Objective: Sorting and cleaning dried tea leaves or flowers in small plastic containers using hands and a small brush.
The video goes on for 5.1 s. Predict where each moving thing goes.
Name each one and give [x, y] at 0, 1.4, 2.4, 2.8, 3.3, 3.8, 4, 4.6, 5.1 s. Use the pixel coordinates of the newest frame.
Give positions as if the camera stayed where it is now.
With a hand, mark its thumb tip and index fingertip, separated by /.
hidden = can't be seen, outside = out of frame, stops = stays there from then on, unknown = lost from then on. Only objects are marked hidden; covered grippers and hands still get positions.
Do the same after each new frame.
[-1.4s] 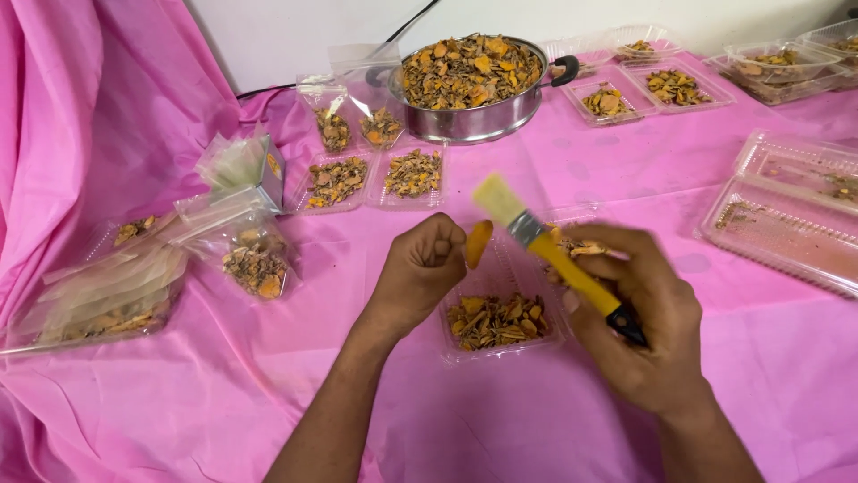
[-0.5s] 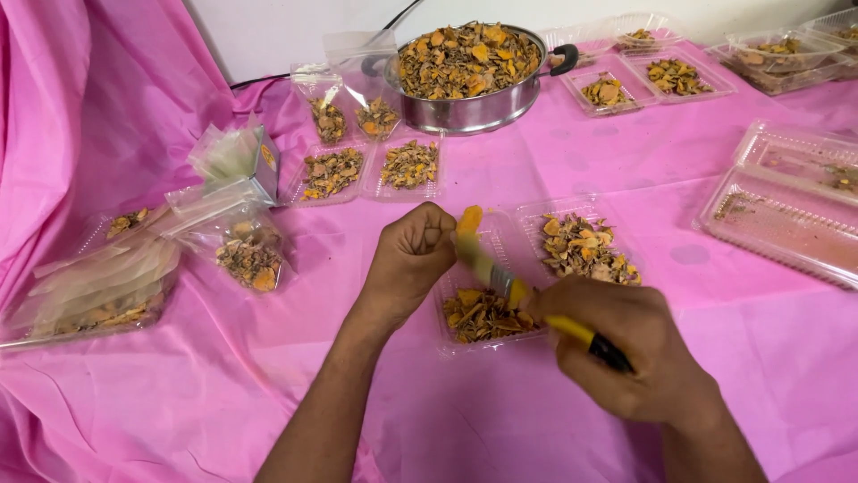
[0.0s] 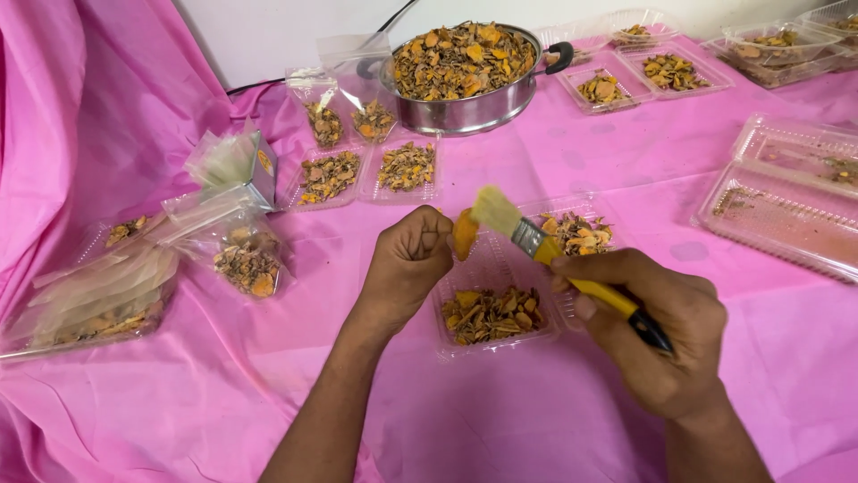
small yellow-handled brush: [570, 268] [522, 247] [552, 297] [571, 285] [596, 272] [603, 236] [581, 233] [485, 242] [488, 245]
oval dried orange slice: [464, 233] [494, 264] [464, 242] stops
left hand: [449, 250]/[454, 246] [475, 284]/[484, 276] [452, 257]/[454, 252] [453, 248]/[450, 252] [446, 263]/[459, 249] [448, 245]/[448, 245] [458, 243]/[450, 243] [443, 243]/[442, 242] [443, 242]/[443, 242]
right hand: [573, 311]/[556, 286] [516, 259]/[509, 249] [571, 315]/[545, 300] [594, 302]/[565, 291] [603, 284]/[572, 259] [612, 244]/[581, 226] [584, 249]/[550, 241] [481, 300]/[466, 296] [474, 307]/[468, 300]

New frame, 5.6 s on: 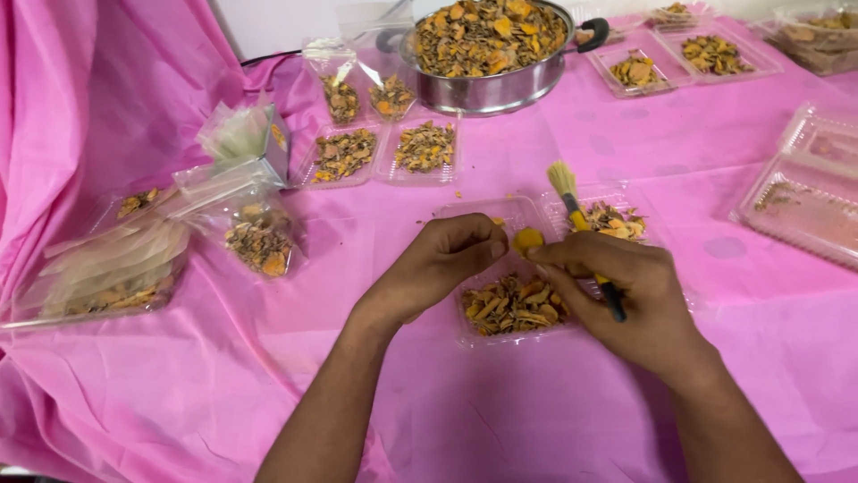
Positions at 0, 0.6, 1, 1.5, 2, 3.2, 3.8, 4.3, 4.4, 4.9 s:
small yellow-handled brush: [587, 239] [589, 233] [565, 279] [607, 281] [568, 293] [632, 300] [567, 264] [631, 265] [583, 283] [625, 286]
round dried orange slice: [528, 241] [506, 226] [493, 225] [493, 218] [497, 217] [494, 227] [533, 280] [498, 230] [487, 222] [492, 231]
left hand: [502, 246]/[494, 263] [486, 246]/[482, 254] [481, 241]/[475, 251] [477, 237]/[467, 246] [475, 241]/[469, 248] [475, 245]/[469, 252] [514, 279]/[517, 276] [482, 247]/[482, 251] [484, 233]/[491, 236] [468, 253]/[480, 245]
right hand: [540, 271]/[532, 260] [562, 257]/[538, 226] [582, 297]/[555, 269] [614, 289]/[579, 269] [591, 299]/[562, 287] [636, 292]/[600, 285] [540, 283]/[535, 267] [636, 278]/[622, 243] [607, 297]/[586, 261] [629, 294]/[594, 270]

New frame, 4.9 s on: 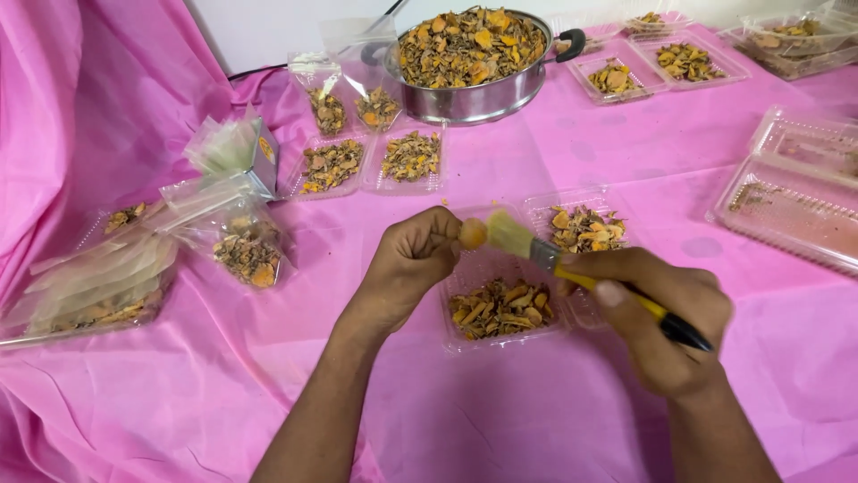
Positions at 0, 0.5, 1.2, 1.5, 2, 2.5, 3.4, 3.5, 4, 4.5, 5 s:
small yellow-handled brush: [597, 282] [594, 277] [543, 233] [501, 206] [489, 194] [496, 196] [553, 218] [539, 214] [570, 234] [576, 286] [543, 285]
round dried orange slice: [472, 233] [473, 236] [488, 244] [473, 238] [465, 228] stops
narrow dried orange slice: hidden hidden hidden hidden hidden hidden [514, 283] [503, 279] [471, 250] [464, 238] [458, 229]
left hand: [450, 256]/[461, 248] [457, 268]/[462, 265] [455, 277]/[472, 262] [458, 265]/[460, 261] [448, 240]/[455, 224] [453, 253]/[455, 241] [493, 271]/[503, 280] [499, 271]/[501, 282] [459, 269]/[459, 270] [448, 256]/[452, 253] [452, 253]/[454, 248]
right hand: [600, 289]/[568, 268] [624, 280]/[591, 257] [528, 255]/[509, 231] [478, 240]/[472, 225] [483, 227]/[476, 215] [500, 226]/[479, 226] [531, 272]/[517, 281] [514, 270]/[506, 276] [581, 243]/[541, 189] [611, 301]/[553, 281] [578, 297]/[531, 288]

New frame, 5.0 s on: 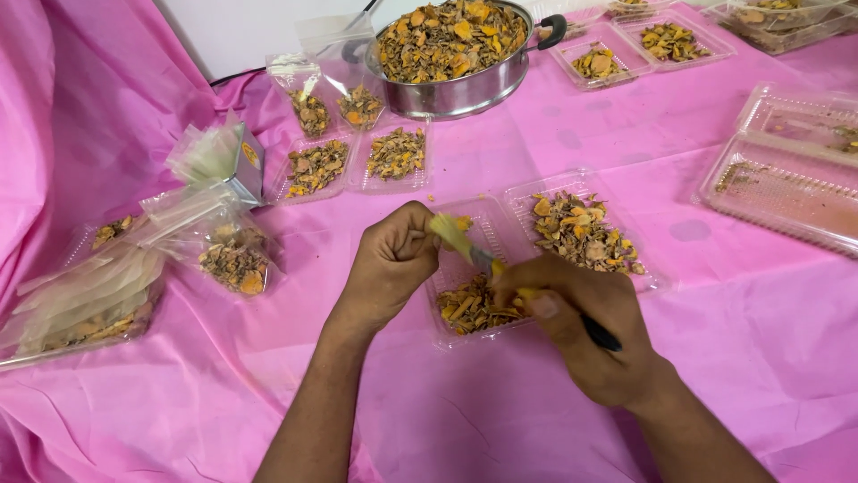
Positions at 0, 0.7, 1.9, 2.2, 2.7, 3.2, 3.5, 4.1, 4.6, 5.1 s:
small yellow-handled brush: [520, 282] [529, 311] [503, 261] [534, 245] [493, 261] [556, 241] [535, 242] [557, 245] [532, 283] [506, 291]
narrow dried orange slice: [437, 228] [437, 229] [472, 275] [496, 321] [476, 327] [482, 273] [468, 271] [444, 230] [438, 223] [438, 218]
left hand: [436, 251]/[437, 247] [434, 241]/[435, 244] [477, 273]/[478, 283] [441, 226]/[453, 231] [448, 233]/[459, 242] [462, 279]/[466, 293] [461, 273]/[471, 281] [439, 238]/[438, 248] [437, 230]/[429, 244] [435, 227]/[433, 240]
right hand: [553, 293]/[510, 285] [533, 314]/[514, 316] [482, 278]/[474, 272] [517, 287]/[482, 275] [481, 324]/[485, 325] [513, 279]/[492, 278] [499, 282]/[478, 284] [574, 235]/[564, 213] [547, 299]/[517, 264] [531, 307]/[501, 283]

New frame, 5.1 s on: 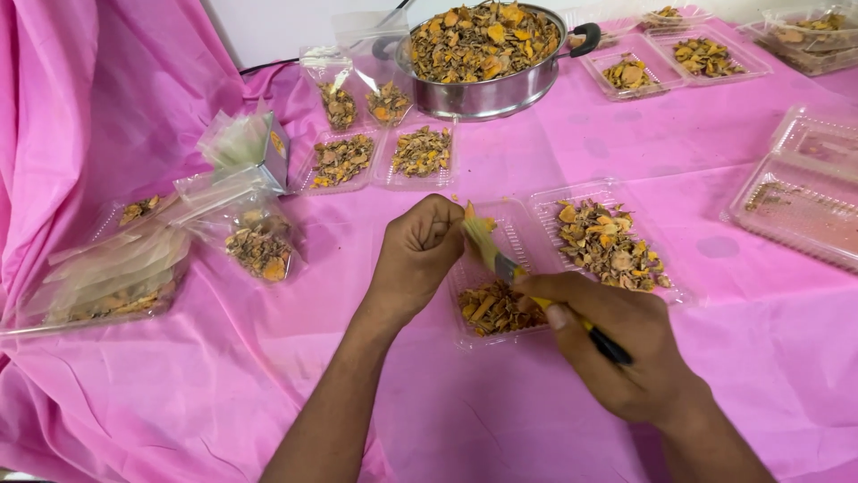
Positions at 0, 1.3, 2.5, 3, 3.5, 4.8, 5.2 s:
small yellow-handled brush: [539, 293] [599, 245] [624, 287] [584, 298] [608, 315] [551, 256] [556, 254]
small dried orange slice: hidden [553, 284] [489, 233] [491, 241] [488, 244] [517, 273] [522, 269]
left hand: [464, 226]/[462, 238] [525, 269]/[528, 281] [468, 250]/[470, 253] [473, 253]/[467, 257] [474, 251]/[460, 259] [508, 267]/[513, 274] [510, 266]/[511, 275]
right hand: [564, 310]/[533, 285] [557, 276]/[557, 275] [654, 305]/[613, 294] [632, 318]/[593, 305] [638, 330]/[604, 313] [523, 294]/[522, 273] [518, 287]/[531, 269]

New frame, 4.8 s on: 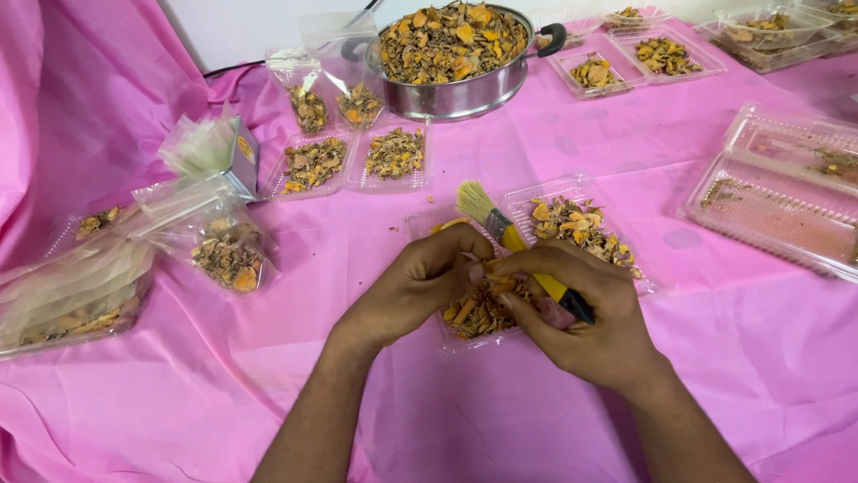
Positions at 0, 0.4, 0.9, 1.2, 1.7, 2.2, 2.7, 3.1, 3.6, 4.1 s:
small yellow-handled brush: [526, 254] [531, 251] [540, 267] [531, 253] [537, 283] [546, 284] [544, 281] [575, 268] [556, 228] [520, 261]
small dried orange slice: [493, 272] [498, 268] [497, 266] [494, 262] [450, 232] [450, 236] [448, 235] [455, 233] [468, 250] [487, 281]
left hand: [484, 267]/[490, 274] [487, 265]/[488, 274] [487, 269]/[498, 279] [473, 264]/[471, 280] [445, 242]/[437, 256] [437, 243]/[438, 250] [432, 242]/[434, 243] [440, 237]/[442, 243] [453, 251]/[448, 264] [479, 276]/[491, 277]
right hand: [500, 293]/[498, 273] [495, 286]/[507, 267] [510, 268]/[514, 264] [507, 267]/[521, 268] [561, 299]/[539, 274] [563, 296]/[539, 275] [551, 284]/[530, 275] [584, 276]/[559, 262] [538, 283]/[527, 255] [501, 287]/[498, 277]

